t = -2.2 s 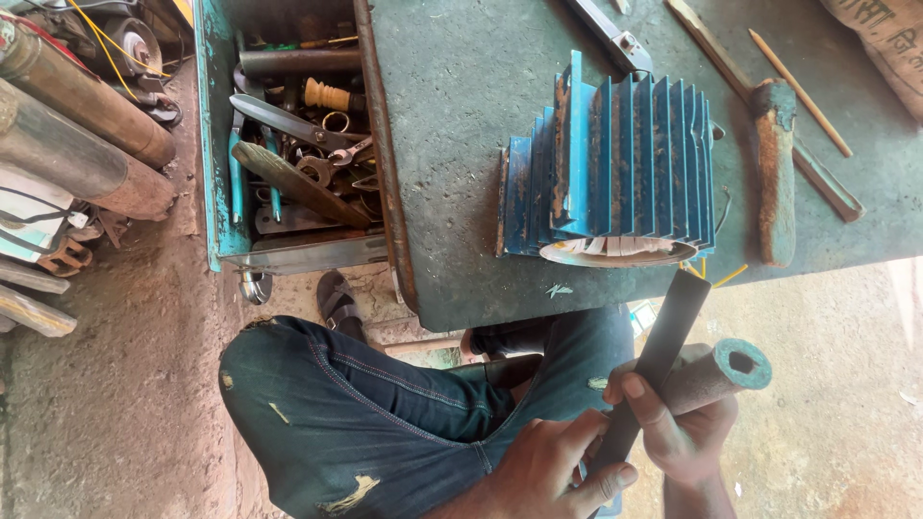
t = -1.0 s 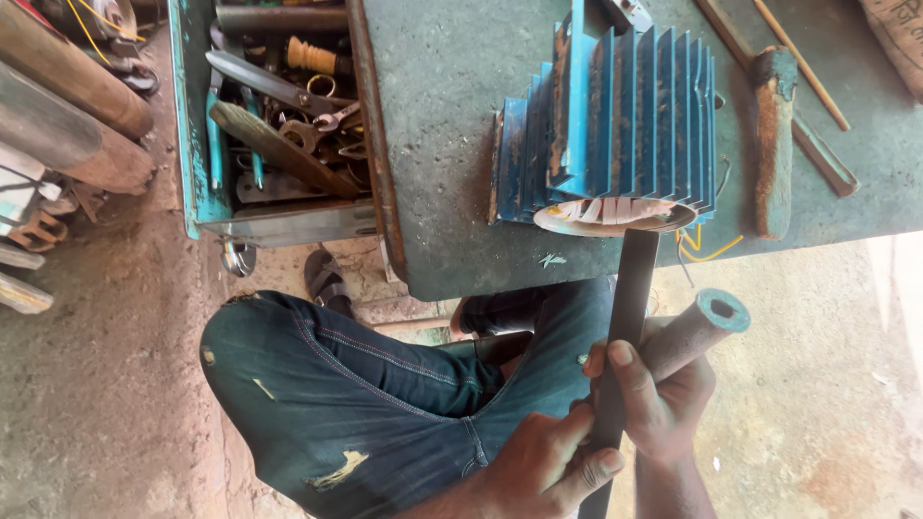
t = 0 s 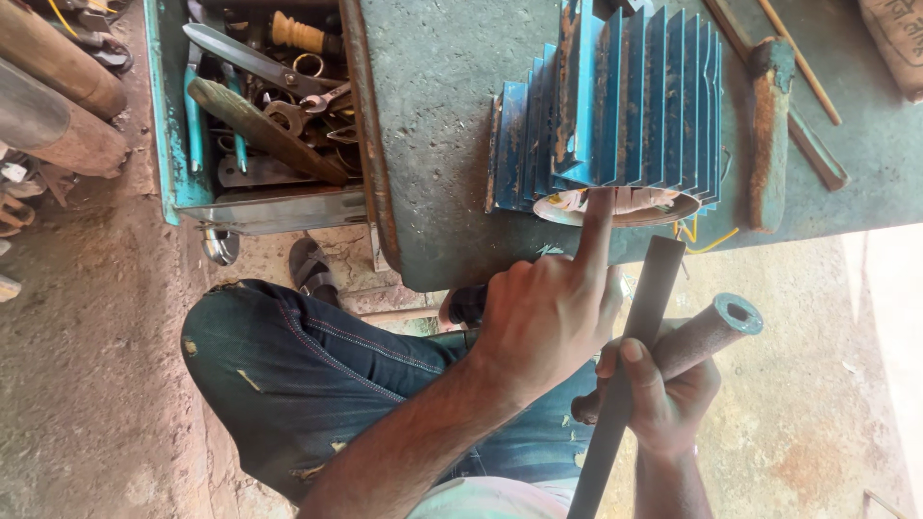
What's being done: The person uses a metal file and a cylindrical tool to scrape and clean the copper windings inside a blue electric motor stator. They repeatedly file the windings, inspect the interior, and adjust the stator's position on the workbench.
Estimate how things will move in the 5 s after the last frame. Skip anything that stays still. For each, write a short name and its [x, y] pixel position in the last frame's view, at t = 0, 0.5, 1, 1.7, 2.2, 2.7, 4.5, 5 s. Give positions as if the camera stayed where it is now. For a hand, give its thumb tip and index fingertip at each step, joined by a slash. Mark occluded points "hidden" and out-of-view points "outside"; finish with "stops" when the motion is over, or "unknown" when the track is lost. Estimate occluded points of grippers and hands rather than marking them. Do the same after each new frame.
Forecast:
blue finned motor stator: [611, 110] [611, 110] [611, 110] [611, 110] [611, 110] [621, 134] [640, 124] [621, 122]
flat dark metal file blade: [625, 379] [625, 380] [626, 380] [627, 396] [639, 405] [650, 416] stops
rusty hollow cylindrical metal tool: [678, 353] [674, 354] [679, 352] [685, 367] [700, 381] [706, 397] stops
left hand: [618, 277]/[592, 179] [617, 267]/[605, 181] [590, 279]/[595, 188] [561, 313]/[560, 311] [577, 245]/[504, 88] [592, 151]/[584, 61] [672, 194]/[659, 46] unknown
right hand: [632, 343]/[622, 353] [632, 343]/[619, 352] [636, 340]/[621, 349] [640, 353]/[627, 364] [652, 365]/[637, 371] [665, 378]/[652, 380] stops

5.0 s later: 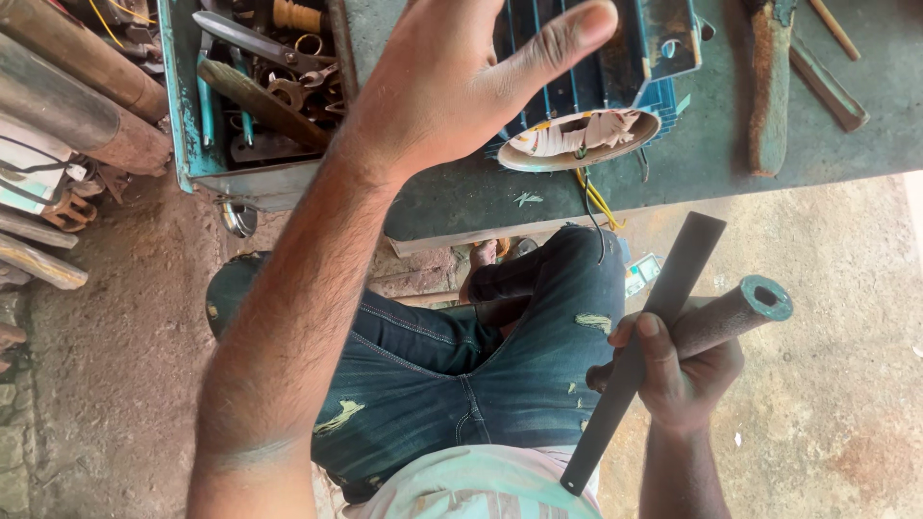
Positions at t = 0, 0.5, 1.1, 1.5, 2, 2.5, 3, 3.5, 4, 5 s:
blue finned motor stator: [586, 63] [566, 67] stops
flat dark metal file blade: [639, 355] [637, 353] [570, 306] [565, 296] [575, 304] [576, 305] [575, 304] [578, 305] [574, 296] [565, 287]
rusty hollow cylindrical metal tool: [697, 333] [696, 333] [618, 243] [672, 230] [700, 228] [724, 204] [653, 194] [679, 183] [693, 202] [665, 207]
right hand: [650, 317]/[644, 319] [645, 313]/[636, 325] [567, 244]/[571, 242] [629, 227]/[634, 220] [673, 235]/[687, 200] [689, 202]/[733, 140] [626, 221]/[647, 150] [645, 208]/[681, 133] [660, 213]/[703, 148] [632, 225]/[665, 153]

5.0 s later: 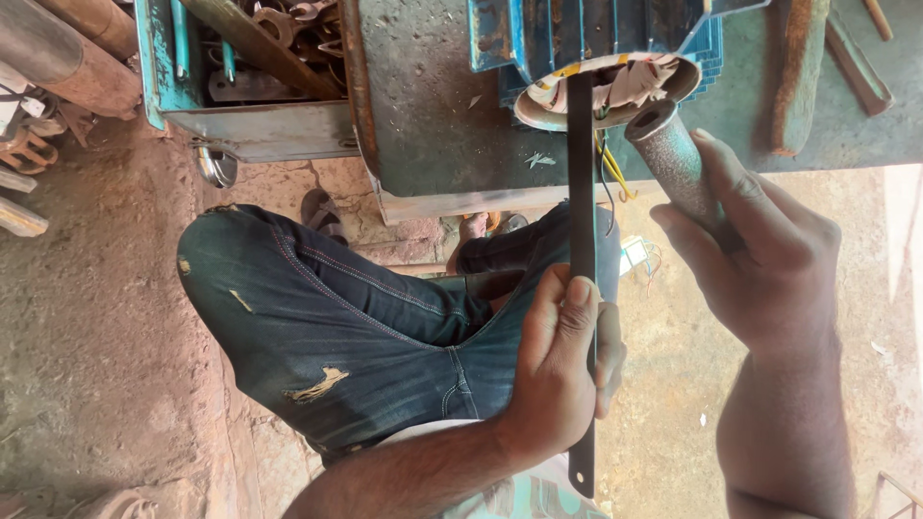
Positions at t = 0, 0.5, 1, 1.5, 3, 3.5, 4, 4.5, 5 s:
rusty hollow cylindrical metal tool: [695, 190] [695, 189] [695, 190] [696, 191] [737, 171] [749, 163] [723, 150] [645, 177] [714, 178]
left hand: [580, 280]/[611, 303] [579, 265]/[610, 289] [577, 266]/[610, 291] [578, 269]/[612, 289] [573, 283]/[609, 308] [565, 261]/[590, 301] [558, 266]/[591, 302] [566, 294]/[588, 333] [564, 293]/[602, 307]
right hand: [656, 209]/[704, 131] [657, 210]/[711, 130] [657, 208]/[708, 130] [657, 210]/[710, 133] [685, 188]/[751, 100] [705, 188]/[766, 105] [633, 196]/[644, 113] [631, 207]/[649, 133] [670, 198]/[725, 111]

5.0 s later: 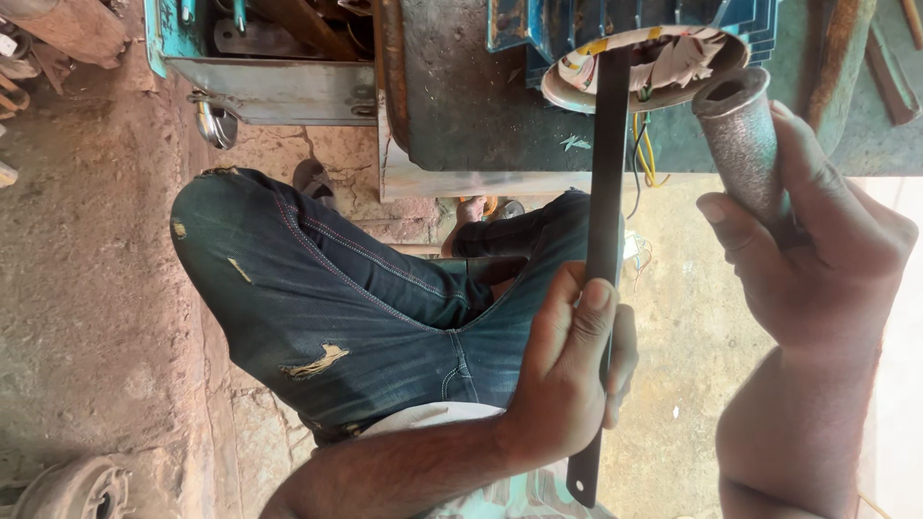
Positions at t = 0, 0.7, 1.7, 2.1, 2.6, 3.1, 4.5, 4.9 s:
flat dark metal file blade: [601, 267] [599, 274] [611, 266] [635, 268] [632, 268] [629, 264] [627, 274] [641, 331]
rusty hollow cylindrical metal tool: [759, 180] [682, 171] [733, 191] [821, 210] outside [725, 157] [853, 145] [782, 262]
left hand: [596, 287]/[630, 304] [595, 301]/[626, 324] [604, 298]/[632, 319] [627, 291]/[643, 325] [617, 281]/[635, 328] [620, 275]/[638, 325] [604, 294]/[626, 344] [608, 371]/[633, 401]
right hand: [707, 197]/[781, 110] [657, 199]/[698, 122] [691, 206]/[753, 127] [777, 231]/[827, 161] [867, 246]/[875, 296] [727, 206]/[723, 145] [789, 213]/[823, 143] [721, 266]/[762, 234]

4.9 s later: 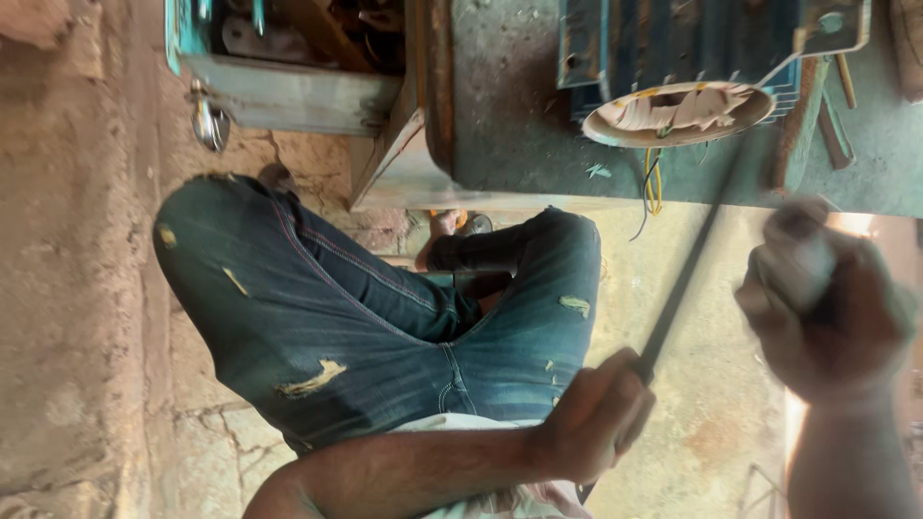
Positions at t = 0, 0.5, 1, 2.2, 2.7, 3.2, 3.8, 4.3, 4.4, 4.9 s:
blue finned motor stator: [689, 55] [689, 55] [605, 28] [684, 80] [630, 44] [609, 28] [607, 42] stops
flat dark metal file blade: [660, 332] [780, 379] [780, 376] [760, 376] [737, 370] [727, 328] [730, 311] [723, 308] [724, 309] [552, 301]
rusty hollow cylindrical metal tool: [796, 267] [812, 376] [818, 391] [802, 386] [775, 381] [751, 349] [750, 339] [739, 337] [742, 337] [604, 275]
left hand: [634, 370]/[652, 397] [594, 193]/[570, 139] [534, 169]/[569, 9] [615, 194]/outside [641, 95]/[634, 2] [557, 91]/outside [554, 95]/outside unknown
right hand: [741, 271]/[776, 242] [808, 348]/[809, 353] [785, 353]/[805, 352] [774, 345]/[756, 365] [747, 338]/[736, 359] [705, 314]/[758, 287] [696, 305]/[729, 282] [685, 306]/[709, 291] [683, 301]/[698, 294] [562, 280]/[557, 266]

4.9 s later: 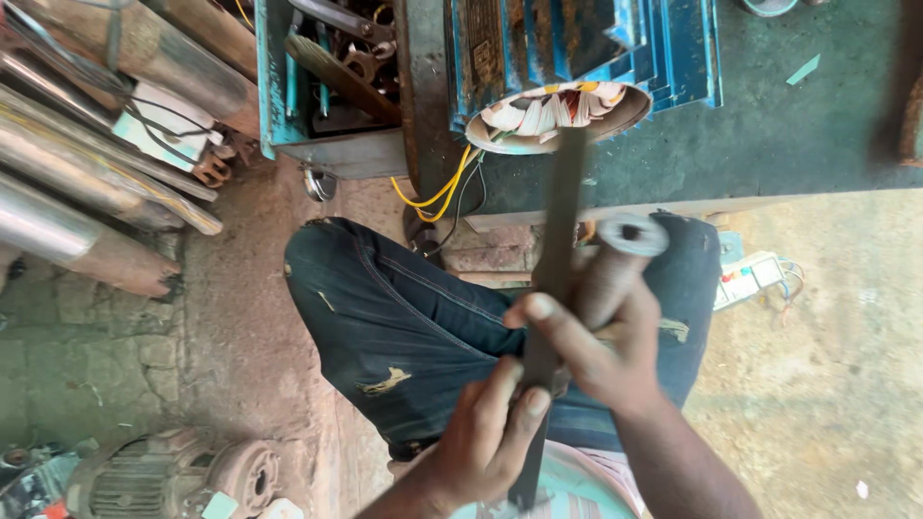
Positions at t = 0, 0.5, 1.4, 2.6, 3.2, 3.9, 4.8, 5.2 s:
blue finned motor stator: [570, 55] [570, 55] [570, 55] [565, 59] [613, 65] [579, 61] stops
flat dark metal file blade: [547, 320] [530, 301] [530, 302] [530, 305] [579, 303] [591, 305] [555, 306] [548, 305]
rusty hollow cylindrical metal tool: [598, 293] [644, 291] [631, 300] [606, 258] [644, 272] [750, 251] [768, 181] [695, 167]
left hand: [548, 387]/[542, 387] [527, 332]/[552, 343] [526, 335]/[555, 342] [524, 360]/[552, 367] [575, 362]/[594, 374] [582, 345]/[617, 355] [539, 350]/[575, 364] [538, 345]/[567, 362]
right hand: [544, 299]/[548, 284] [609, 292]/[605, 263] [606, 298]/[603, 265] [595, 261]/[591, 215] [640, 274]/[637, 230] [741, 255]/[733, 216] [719, 192]/[738, 125] [683, 179]/[700, 128]

